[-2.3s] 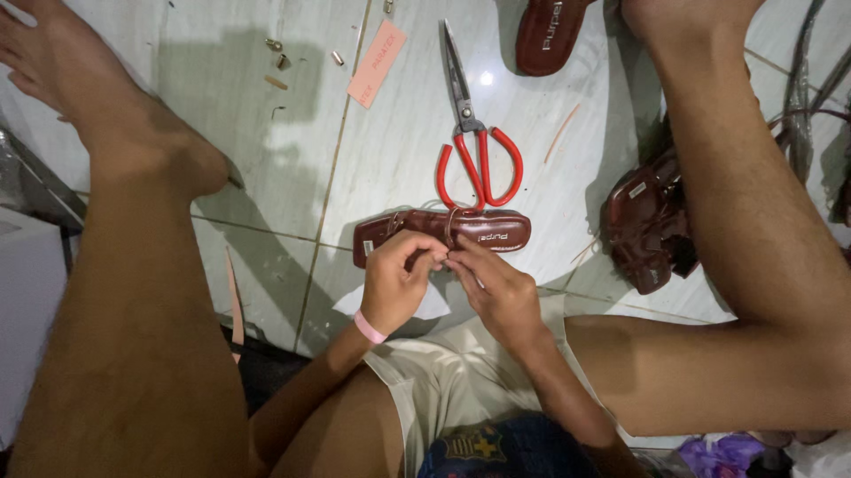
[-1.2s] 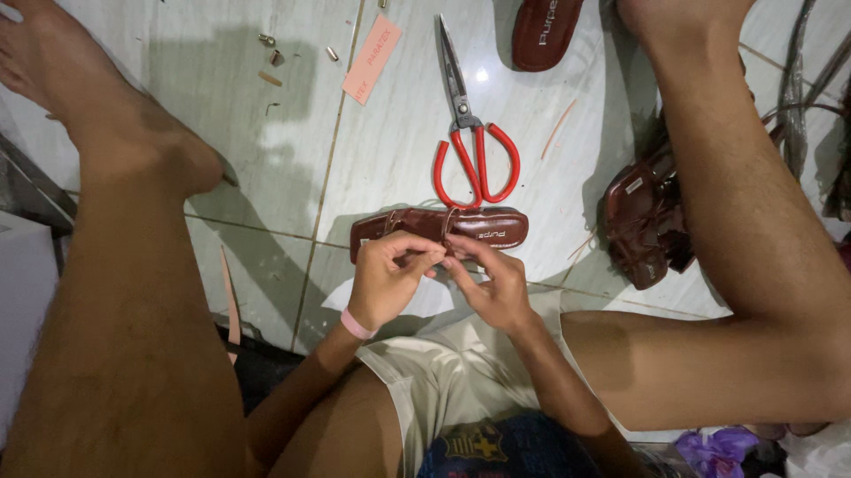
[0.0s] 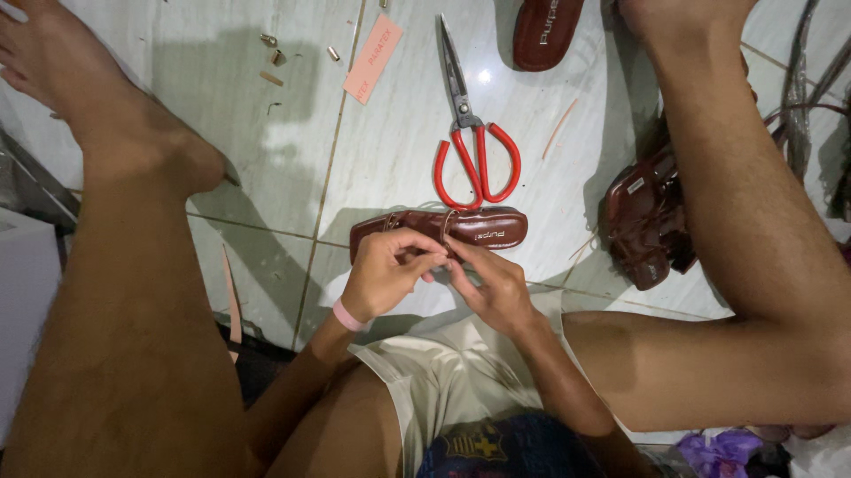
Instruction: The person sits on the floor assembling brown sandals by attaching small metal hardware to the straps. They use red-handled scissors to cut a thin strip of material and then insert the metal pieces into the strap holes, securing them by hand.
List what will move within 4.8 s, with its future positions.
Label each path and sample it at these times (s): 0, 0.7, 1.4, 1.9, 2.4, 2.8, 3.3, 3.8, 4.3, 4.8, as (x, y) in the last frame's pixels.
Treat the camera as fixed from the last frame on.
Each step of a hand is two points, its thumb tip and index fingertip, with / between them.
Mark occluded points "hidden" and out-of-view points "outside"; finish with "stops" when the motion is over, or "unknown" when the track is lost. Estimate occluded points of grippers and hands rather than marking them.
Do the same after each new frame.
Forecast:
right hand: (451, 266)/(452, 234) (453, 272)/(450, 240) (450, 270)/(451, 235) (453, 265)/(452, 230) (453, 263)/(462, 244) (449, 259)/(455, 243) (455, 262)/(462, 245) (459, 262)/(462, 246) (453, 261)/(454, 240) (454, 260)/(470, 245)

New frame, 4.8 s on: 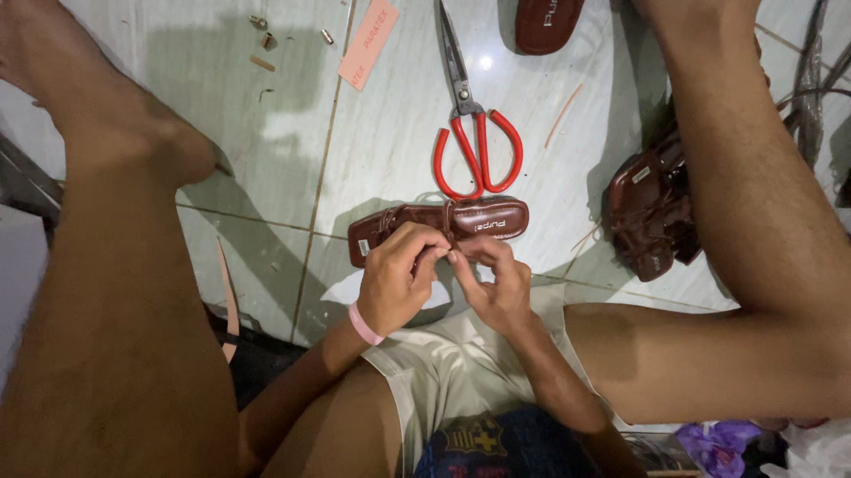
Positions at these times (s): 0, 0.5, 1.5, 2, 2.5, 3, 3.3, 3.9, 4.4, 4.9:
left hand: (438, 246)/(441, 241) (436, 248)/(439, 243) (402, 230)/(400, 213) (392, 236)/(395, 222) (346, 214)/(348, 199) (372, 221)/(369, 200) (366, 207)/(358, 184) (398, 237)/(405, 226) (423, 245)/(426, 236) (427, 247)/(431, 237)

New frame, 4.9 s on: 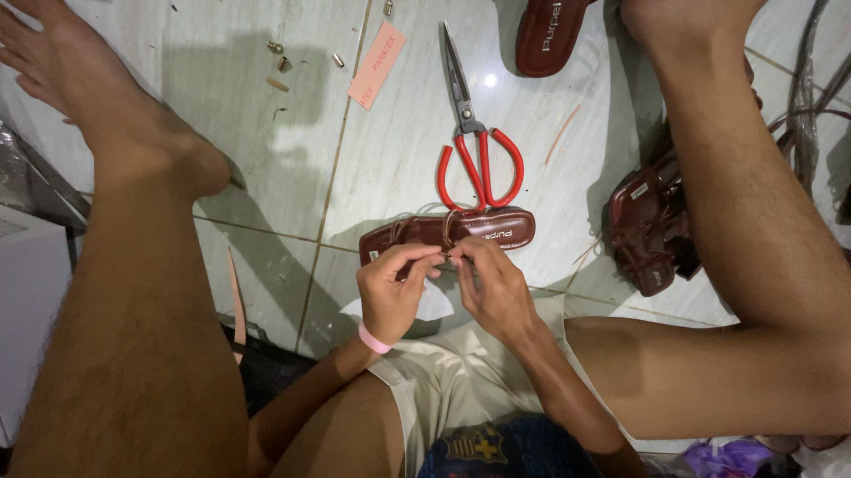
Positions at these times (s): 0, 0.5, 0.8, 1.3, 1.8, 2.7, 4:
right hand: (458, 260)/(460, 248) (458, 260)/(460, 248) (461, 264)/(460, 251) (468, 273)/(468, 261) (469, 269)/(470, 262) (436, 283)/(449, 248) (444, 264)/(441, 237)

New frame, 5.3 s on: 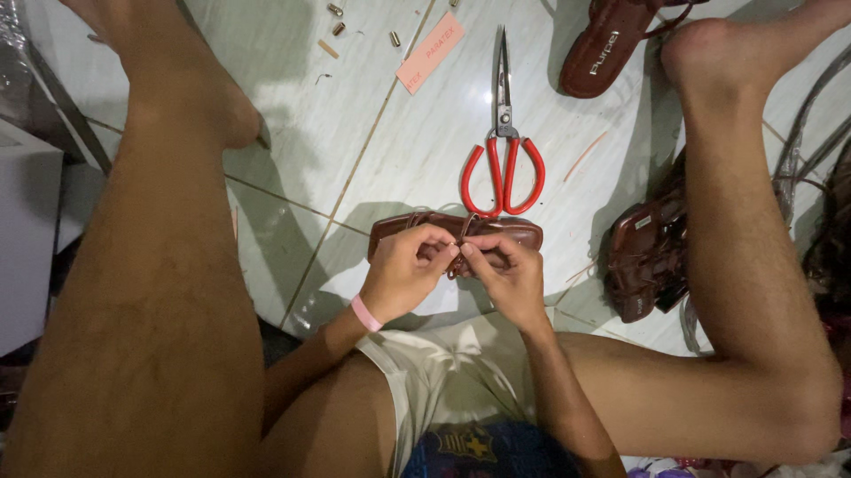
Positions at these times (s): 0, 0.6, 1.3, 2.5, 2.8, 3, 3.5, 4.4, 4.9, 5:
brown strappy sandal: (455, 239) (455, 240) (454, 240) (422, 257) (423, 263) (424, 265) (421, 272) (417, 275) stops
left hand: (455, 250)/(452, 240) (446, 273)/(441, 231) (446, 275)/(447, 260) (391, 237)/(418, 208) (389, 247)/(419, 218) (392, 248)/(423, 226) (413, 252)/(425, 220) (407, 263)/(418, 220) (397, 247)/(402, 233) (396, 245)/(403, 234)
right hand: (469, 248)/(466, 243) (469, 250)/(467, 238) (469, 257)/(474, 229) (466, 219)/(466, 201) (442, 229)/(428, 208) (444, 222)/(435, 212) (443, 227)/(441, 220) (439, 245)/(442, 238) stops

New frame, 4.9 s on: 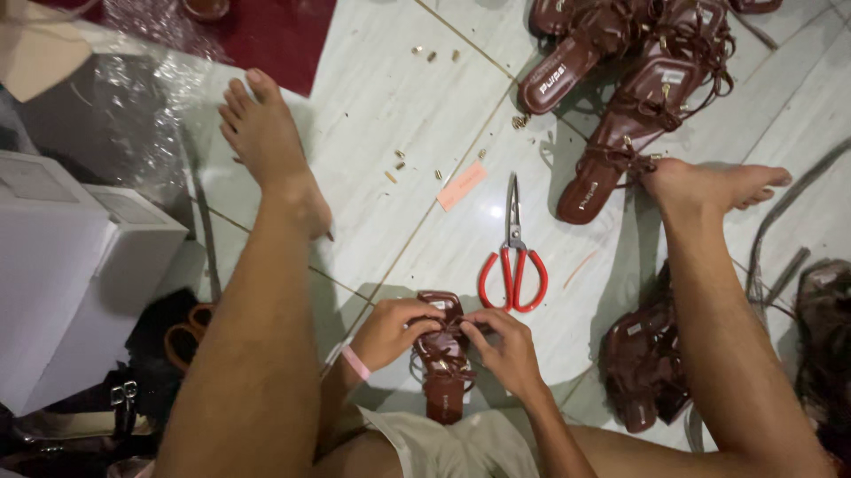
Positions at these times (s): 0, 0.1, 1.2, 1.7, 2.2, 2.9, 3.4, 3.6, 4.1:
left hand: (433, 325)/(438, 314) (433, 323)/(438, 314) (431, 293)/(430, 286) (437, 292)/(435, 282) (440, 289)/(440, 280) (440, 290)/(440, 280) (428, 295)/(428, 284) (427, 296)/(428, 285) (428, 304)/(431, 293)
right hand: (465, 326)/(467, 317) (467, 327)/(467, 319) (812, 185)/(780, 195) (844, 269)/(830, 252) (592, 314)/(604, 306) (579, 339)/(587, 340) (577, 335)/(584, 335) (578, 337)/(584, 337) (580, 333)/(585, 329)

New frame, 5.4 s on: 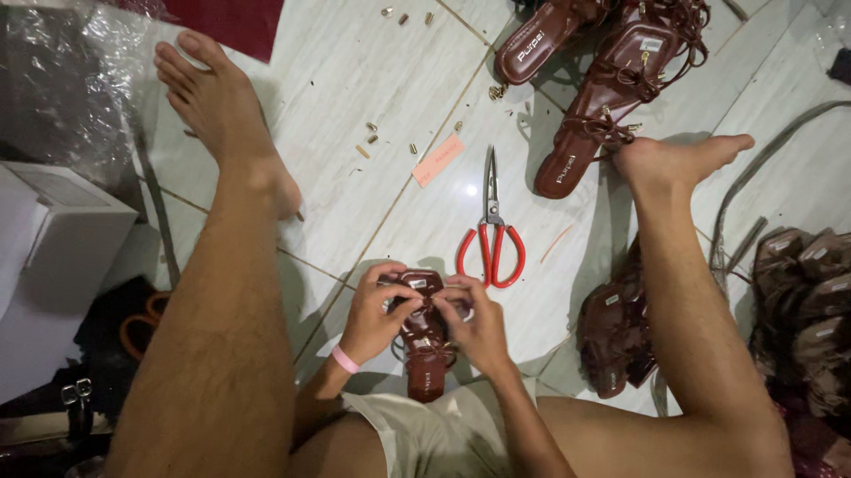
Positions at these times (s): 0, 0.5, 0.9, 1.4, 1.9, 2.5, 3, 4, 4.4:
red-handled scissors: (492, 220) (492, 220) (492, 220) (492, 220) (492, 220) (492, 220) (487, 218) (502, 333) (503, 334)
left hand: (418, 304)/(415, 296) (417, 304)/(414, 295) (417, 303)/(414, 296) (417, 301)/(420, 291) (415, 304)/(417, 299) (418, 303)/(413, 291) (426, 307)/(419, 302) (435, 313)/(430, 307) (437, 315)/(431, 309)
right hand: (441, 302)/(451, 280) (434, 299)/(444, 276) (431, 299)/(439, 277) (429, 300)/(438, 274) (428, 311)/(432, 298) (439, 304)/(441, 288) (474, 268)/(502, 247) (496, 375)/(528, 317) (497, 373)/(528, 320)

